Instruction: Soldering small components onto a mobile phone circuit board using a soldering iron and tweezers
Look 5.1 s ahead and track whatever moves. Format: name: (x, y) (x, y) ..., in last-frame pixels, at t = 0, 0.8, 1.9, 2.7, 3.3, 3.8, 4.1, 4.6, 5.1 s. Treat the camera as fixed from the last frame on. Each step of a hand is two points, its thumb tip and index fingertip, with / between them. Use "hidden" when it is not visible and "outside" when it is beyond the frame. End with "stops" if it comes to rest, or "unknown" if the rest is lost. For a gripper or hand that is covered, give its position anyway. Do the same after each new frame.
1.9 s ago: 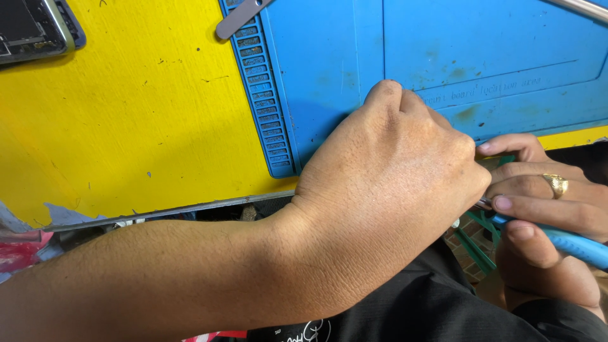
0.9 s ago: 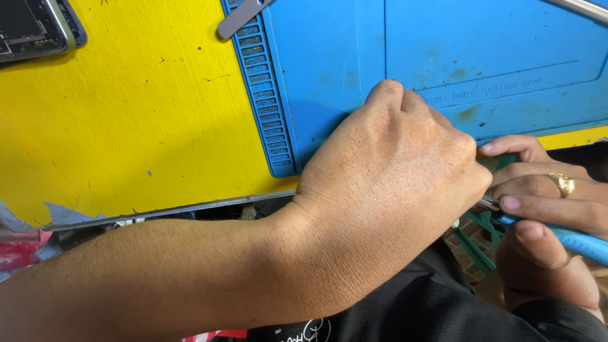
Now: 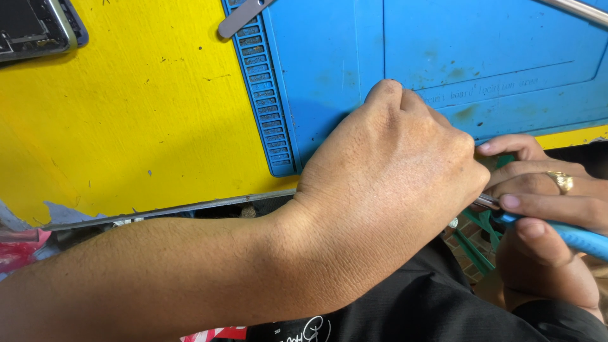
blue-handled soldering iron: (506, 212) (503, 212) (530, 217) outside (607, 161) (606, 163) (606, 160) stops
left hand: (425, 167)/(425, 198) (425, 167)/(425, 199) (419, 167)/(422, 205) (429, 168)/(423, 196) (426, 166)/(421, 191) (424, 167)/(419, 189) (424, 165)/(418, 186) (420, 161)/(413, 181) (381, 158)/(384, 181)
right hand: (529, 218)/(503, 215) (524, 222)/(499, 211) (554, 226)/(529, 217) outside/(597, 136) outside/(586, 143) outside/(585, 144) outside/(585, 144) outside/(589, 142) outside/(591, 142)

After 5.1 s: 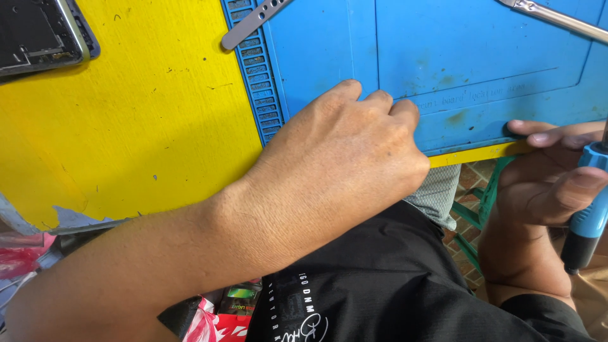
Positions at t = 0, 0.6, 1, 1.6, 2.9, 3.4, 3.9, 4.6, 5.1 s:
blue-handled soldering iron: (596, 159) outside (512, 142) (506, 145) (510, 157) (522, 162) (535, 157) (506, 158) (478, 195)
small green circuit board: hidden (385, 158) (399, 147) (394, 142) (396, 155) (401, 159) (404, 161) (372, 129) (369, 125)
left hand: (375, 160)/(378, 182) (355, 126)/(346, 146) (375, 150)/(381, 143) (378, 154)/(385, 134) (389, 171)/(395, 147) (386, 167)/(396, 134) (387, 169)/(389, 154) (366, 140)/(362, 125) (356, 131)/(355, 126)
right hand: (599, 174)/(578, 143) (593, 218)/(535, 147) (422, 157)/(453, 174) (415, 155)/(444, 170) (419, 167)/(448, 181) (431, 178)/(456, 185) (428, 170)/(470, 187) (491, 203)/(467, 159) (494, 213)/(485, 187)

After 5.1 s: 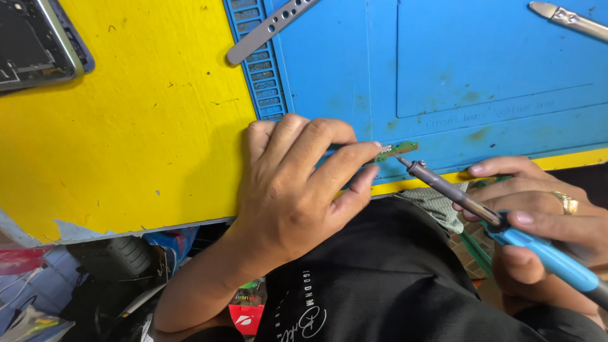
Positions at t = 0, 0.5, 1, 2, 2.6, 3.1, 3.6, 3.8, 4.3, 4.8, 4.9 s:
blue-handled soldering iron: (500, 223) (494, 226) (493, 228) (493, 228) (493, 226) (493, 228) (492, 227) (492, 226) (491, 225) (552, 221) (549, 217)
left hand: (374, 158)/(374, 153) (370, 155)/(378, 148) (368, 148)/(379, 143) (368, 144)/(378, 142) (366, 142)/(375, 144) (366, 141)/(375, 143) (366, 142)/(376, 143) (366, 142)/(375, 143) (367, 143)/(374, 144) (368, 152)/(376, 145) (370, 148)/(378, 147)
right hand: (516, 244)/(508, 217) (508, 221)/(479, 222) (507, 219)/(472, 218) (512, 224)/(476, 215) (512, 226)/(477, 217) (513, 226)/(479, 216) (518, 239)/(481, 216) (515, 237)/(479, 214) (504, 219)/(470, 216) (569, 242)/(512, 226) (579, 231)/(532, 219)

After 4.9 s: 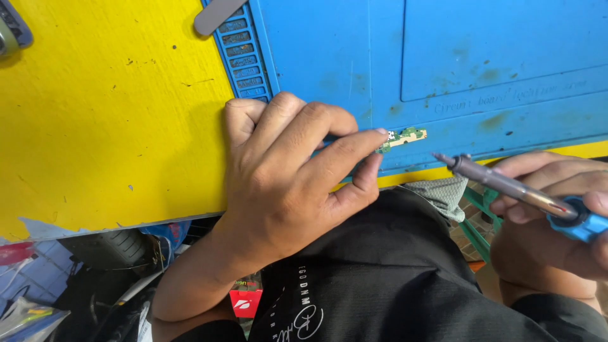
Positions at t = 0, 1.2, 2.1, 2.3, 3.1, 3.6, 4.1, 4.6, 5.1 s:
blue-handled soldering iron: (568, 212) outside (552, 189) (523, 210) (488, 216) (485, 213) stops
small green circuit board: (395, 140) (410, 140) (391, 122) (390, 118) (390, 113) stops
left hand: (371, 136)/(381, 135) (392, 141)/(404, 141) (366, 129)/(375, 125) (366, 120)/(375, 120) (368, 119)/(373, 112) (368, 115)/(371, 114) (367, 113)/(369, 116) stops
right hand: (603, 228)/(549, 214) outside (562, 236)/(564, 197) (545, 258)/(524, 227) (493, 236)/(476, 229) (485, 229)/(472, 225) (485, 234)/(472, 226) (486, 231)/(473, 225) (485, 237)/(472, 226)

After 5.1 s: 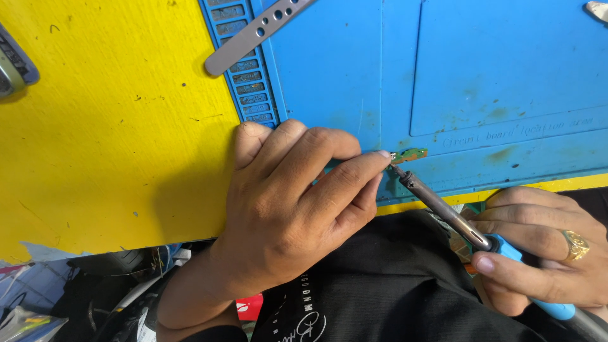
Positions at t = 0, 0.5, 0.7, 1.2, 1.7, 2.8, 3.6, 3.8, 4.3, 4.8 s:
blue-handled soldering iron: (488, 245) (489, 246) (488, 246) (487, 245) (487, 245) (494, 247) (562, 256) (521, 255) (495, 250) (493, 248)
right hand: (490, 269)/(477, 258) (489, 263)/(477, 258) (486, 265)/(476, 258) (489, 273)/(476, 258) (492, 277)/(476, 258) (500, 264)/(483, 260) (514, 233)/(479, 219) (539, 261)/(500, 233) (527, 281)/(513, 244) (530, 276)/(515, 242)

